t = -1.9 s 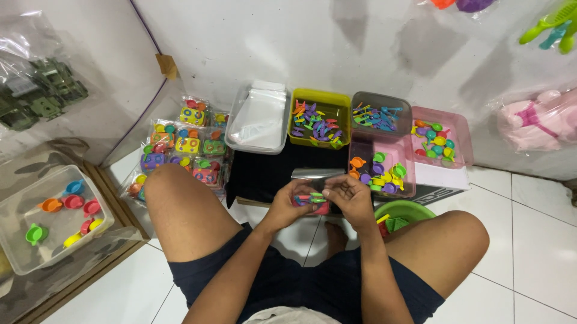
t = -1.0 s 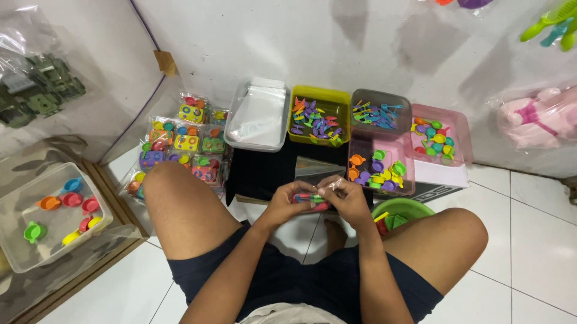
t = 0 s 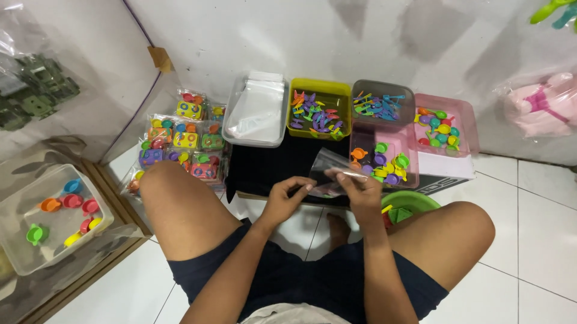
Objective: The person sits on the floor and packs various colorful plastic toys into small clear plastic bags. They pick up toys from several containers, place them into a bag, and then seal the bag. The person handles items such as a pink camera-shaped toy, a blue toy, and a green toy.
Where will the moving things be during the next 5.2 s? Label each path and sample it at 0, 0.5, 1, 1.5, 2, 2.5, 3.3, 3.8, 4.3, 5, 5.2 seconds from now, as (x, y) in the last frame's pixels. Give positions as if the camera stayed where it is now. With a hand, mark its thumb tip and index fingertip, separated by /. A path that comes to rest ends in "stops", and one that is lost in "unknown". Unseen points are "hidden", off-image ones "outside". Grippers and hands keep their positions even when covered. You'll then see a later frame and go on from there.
clear plastic bag with pink toy stove: (330, 176) (350, 175) (343, 130) (313, 122) (309, 121) (302, 120) (328, 122) stops
orange toy pot: (359, 154) (359, 154) (359, 154) (359, 154) (354, 156) (366, 127) (363, 105) (349, 89) (342, 99) (344, 102) (344, 103)
left hand: (311, 189)/(314, 186) (327, 177)/(307, 149) (341, 147)/(343, 143) (311, 110)/(313, 103) (308, 113)/(309, 107) (296, 117)/(298, 111) (321, 122)/(320, 117) (327, 123)/(326, 118) stops
right hand: (338, 172)/(332, 169) (353, 160)/(351, 153) (327, 142)/(333, 119) (384, 141)/(381, 142) (357, 154)/(361, 157) (371, 130)/(365, 119) (370, 104)/(368, 103) (340, 105)/(347, 89) (344, 102)/(347, 100) (341, 106)/(343, 97) (341, 108)/(343, 95)

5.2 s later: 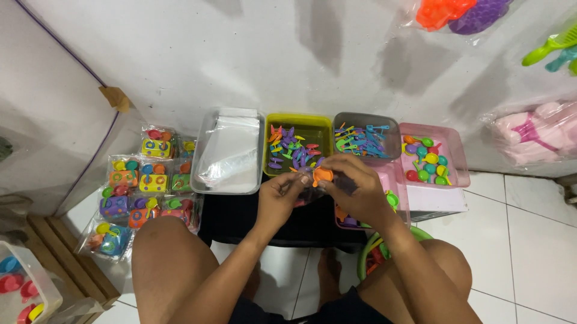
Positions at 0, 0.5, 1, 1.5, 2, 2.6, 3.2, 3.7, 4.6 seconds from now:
orange toy pot: (323, 176) (319, 173) (321, 173) (321, 175) (322, 178) (326, 184) (321, 195) (319, 197) (315, 195)
green toy pot: hidden hidden hidden hidden hidden hidden (372, 183) (366, 184) (359, 160)
right hand: (321, 177)/(321, 163) (319, 179)/(317, 163) (325, 178)/(318, 162) (322, 181)/(318, 164) (325, 181)/(322, 173) (330, 173)/(331, 178) (384, 169)/(384, 166) (375, 183)/(372, 179) (374, 162)/(368, 156)

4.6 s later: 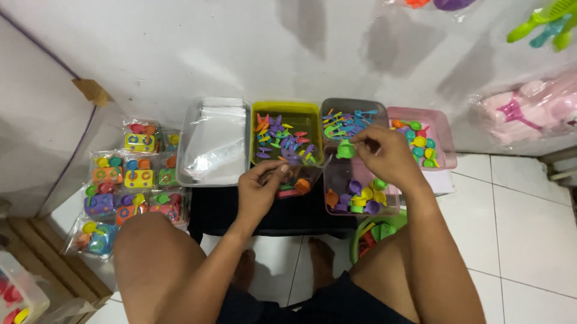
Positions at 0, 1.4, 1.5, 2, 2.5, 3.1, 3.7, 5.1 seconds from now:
clear plastic bag with pink toy stove: (297, 178) (307, 173) (307, 172) (301, 173) (305, 175) (301, 176) (307, 174) (301, 174)
orange toy pot: (302, 186) (313, 180) (312, 180) (307, 181) (311, 182) (307, 184) (308, 185) (306, 180)
green toy pot: (345, 149) (368, 169) (368, 169) (368, 169) (368, 169) (368, 169) hidden hidden
teal toy frying pan: (410, 135) hidden hidden (428, 119) (430, 117) (373, 121) (321, 155) (303, 185)
right hand: (360, 150)/(354, 144) (402, 151)/(409, 144) (404, 149)/(411, 142) (429, 130)/(435, 118) (413, 124)/(408, 89) (359, 124)/(355, 116) (313, 160)/(311, 155) (309, 165)/(316, 165)

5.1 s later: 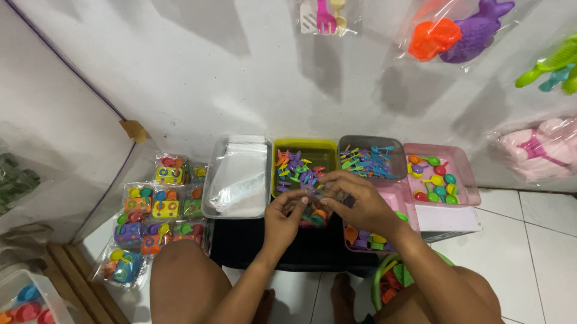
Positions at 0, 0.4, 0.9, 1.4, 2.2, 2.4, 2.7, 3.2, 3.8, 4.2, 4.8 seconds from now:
clear plastic bag with pink toy stove: (315, 208) (323, 200) (316, 191) (313, 183) (322, 185) (323, 185) (319, 183) (317, 185) stops
orange toy pot: (320, 214) (328, 212) (328, 198) (328, 199) (332, 195) stops
teal toy frying pan: (316, 219) (323, 216) (324, 204) (321, 203) (325, 201) (328, 200) (328, 201) (327, 201) stops
left hand: (307, 202)/(308, 192) (323, 232)/(313, 198) (321, 214)/(318, 205) (318, 216)/(317, 202) (318, 214)/(313, 197) (315, 212)/(312, 193) (311, 206)/(314, 198) (315, 209)/(318, 201) (317, 209)/(316, 201) (313, 204)/(316, 203) (313, 203)/(314, 202)
right hand: (322, 200)/(329, 200) (333, 189)/(343, 187) (333, 213)/(328, 168) (330, 211)/(328, 190) (331, 203)/(331, 190) (331, 200)/(334, 189) (332, 200)/(331, 190) (334, 202)/(328, 185) (334, 204)/(328, 183) (333, 206)/(328, 184) (333, 205)/(326, 178)

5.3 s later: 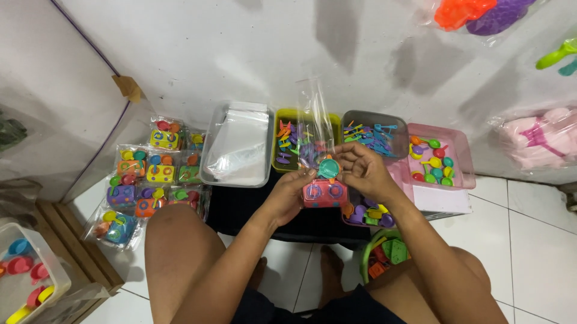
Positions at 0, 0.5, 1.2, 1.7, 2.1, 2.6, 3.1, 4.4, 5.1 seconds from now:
left hand: (316, 170)/(319, 176) (323, 177)/(329, 173) (316, 172)/(322, 169) (321, 174)/(319, 174) (323, 173)/(322, 173) (322, 171)/(326, 174) (323, 175)/(323, 168) (319, 173)/(322, 171) (332, 186)/(325, 172)
right hand: (338, 178)/(334, 150) (342, 165)/(342, 148) (340, 172)/(340, 157) (335, 181)/(329, 161) (333, 180)/(332, 161) (334, 182)/(333, 162) (333, 181)/(331, 162) (334, 179)/(334, 161) (330, 167)/(335, 156)

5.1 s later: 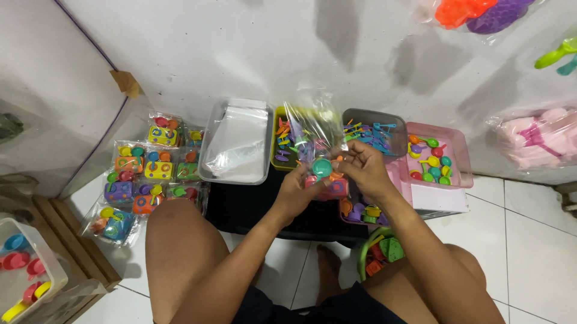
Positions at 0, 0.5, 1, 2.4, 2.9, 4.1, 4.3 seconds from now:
clear plastic bag with pink toy stove: (320, 155) (318, 155) (314, 157) (324, 164) (339, 207) (317, 246) (316, 245)
orange toy pot: (334, 173) (328, 165) (328, 171) (328, 175) (343, 227) (321, 276) (321, 274)
teal toy frying pan: (322, 168) (311, 162) (312, 171) (308, 173) (319, 223) (303, 277) (301, 274)
left hand: (331, 184)/(325, 170) (317, 168)/(316, 162) (326, 177)/(314, 163) (328, 190)/(317, 166) (332, 247)/(323, 215) (303, 268)/(311, 263) (296, 263)/(300, 259)
right hand: (329, 165)/(335, 154) (328, 182)/(332, 152) (326, 188)/(329, 161) (331, 172)/(340, 170) (357, 215)/(360, 208) (332, 261)/(333, 256) (334, 259)/(333, 256)

